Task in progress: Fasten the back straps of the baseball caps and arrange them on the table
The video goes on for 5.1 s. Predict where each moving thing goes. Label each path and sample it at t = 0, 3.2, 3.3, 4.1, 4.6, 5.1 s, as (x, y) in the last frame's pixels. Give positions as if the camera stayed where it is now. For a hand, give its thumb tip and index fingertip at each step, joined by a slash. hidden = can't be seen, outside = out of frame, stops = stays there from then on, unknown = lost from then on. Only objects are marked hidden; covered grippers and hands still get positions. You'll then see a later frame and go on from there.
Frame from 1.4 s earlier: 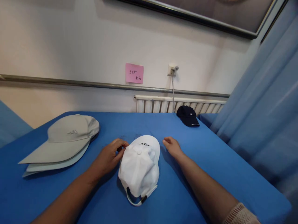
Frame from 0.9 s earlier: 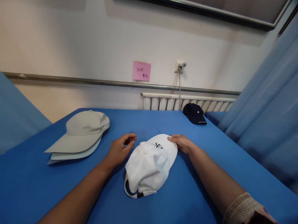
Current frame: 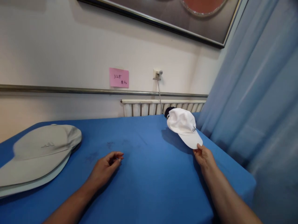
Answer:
beige baseball cap: (41, 152) hidden (33, 156) (87, 141) (127, 162) (139, 152)

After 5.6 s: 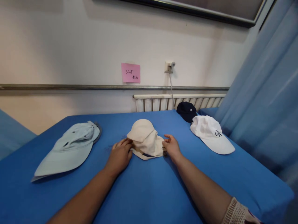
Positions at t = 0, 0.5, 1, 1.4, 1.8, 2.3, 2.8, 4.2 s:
left hand: (132, 149)/(136, 145) (150, 167)/(156, 159) (148, 167)/(152, 163) (149, 162)/(150, 165) (149, 158)/(149, 162) (148, 157)/(147, 160) (148, 157)/(147, 161) (149, 160)/(148, 165)
right hand: (163, 141)/(164, 135) (159, 153)/(160, 152) (160, 153)/(163, 156) (158, 152)/(160, 155) (156, 155)/(157, 153) (158, 162)/(155, 159) stops

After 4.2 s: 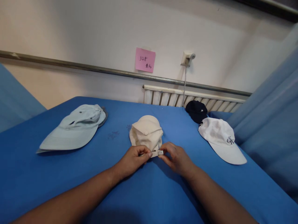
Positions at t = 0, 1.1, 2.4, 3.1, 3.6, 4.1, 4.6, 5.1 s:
left hand: (153, 154)/(150, 159) (152, 156)/(154, 156) (152, 155)/(151, 157) (148, 153)/(150, 152) (150, 154)/(150, 156) (152, 152)/(151, 156) (153, 154)/(153, 156) (150, 155)/(151, 154)

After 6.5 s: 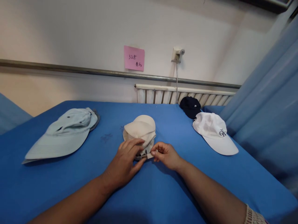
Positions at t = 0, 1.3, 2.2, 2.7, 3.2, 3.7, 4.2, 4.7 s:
beige baseball cap: (140, 133) (139, 134) (134, 134) (136, 133) (137, 134) stops
left hand: (143, 157)/(144, 152) (143, 158)/(147, 156) (134, 154)/(138, 147) (136, 154)/(141, 149) (138, 157)/(143, 151) (138, 156)/(143, 153) (134, 155)/(137, 158) (122, 165)/(132, 162)
right hand: (150, 153)/(153, 154) (152, 147)/(154, 147) (141, 155)/(137, 147) (143, 154)/(140, 147) (147, 150)/(144, 151) (147, 153)/(144, 152) (152, 152)/(144, 148) (152, 149)/(148, 148)

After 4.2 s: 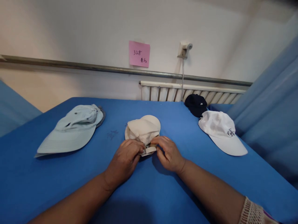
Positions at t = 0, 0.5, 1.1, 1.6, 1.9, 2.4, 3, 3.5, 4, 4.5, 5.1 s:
left hand: (140, 152)/(143, 155) (129, 161)/(139, 159) (140, 158)/(143, 154) (141, 152)/(141, 147) (141, 149)/(142, 148) (144, 152)/(146, 152) (146, 155)/(146, 151) (145, 155)/(146, 158) (144, 162)/(148, 155) (143, 156)/(141, 160) (142, 158)/(138, 163)
right hand: (158, 150)/(151, 145) (157, 147)/(153, 145) (156, 150)/(150, 146) (151, 150)/(148, 150) (147, 157)/(149, 149) (149, 152)/(150, 154) (149, 151)/(149, 153) (148, 154)/(149, 157) (148, 158)/(147, 161) (152, 157)/(146, 158) (152, 159)/(143, 160)

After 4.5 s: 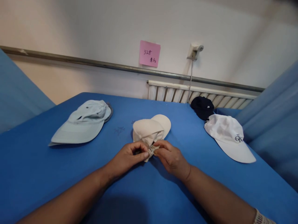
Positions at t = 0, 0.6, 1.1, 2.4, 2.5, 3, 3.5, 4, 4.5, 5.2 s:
left hand: (150, 153)/(147, 156) (150, 154)/(145, 159) (147, 159)/(141, 162) (151, 166)/(151, 154) (148, 160)/(151, 154) (147, 158)/(153, 154) (145, 158)/(150, 153) (147, 158)/(149, 153) (146, 155)/(149, 154) (148, 156)/(152, 158)
right hand: (158, 155)/(152, 155) (158, 157)/(150, 157) (154, 164)/(145, 160) (159, 159)/(153, 158) (157, 159)/(152, 159) (153, 157)/(150, 156) (157, 155)/(152, 157) stops

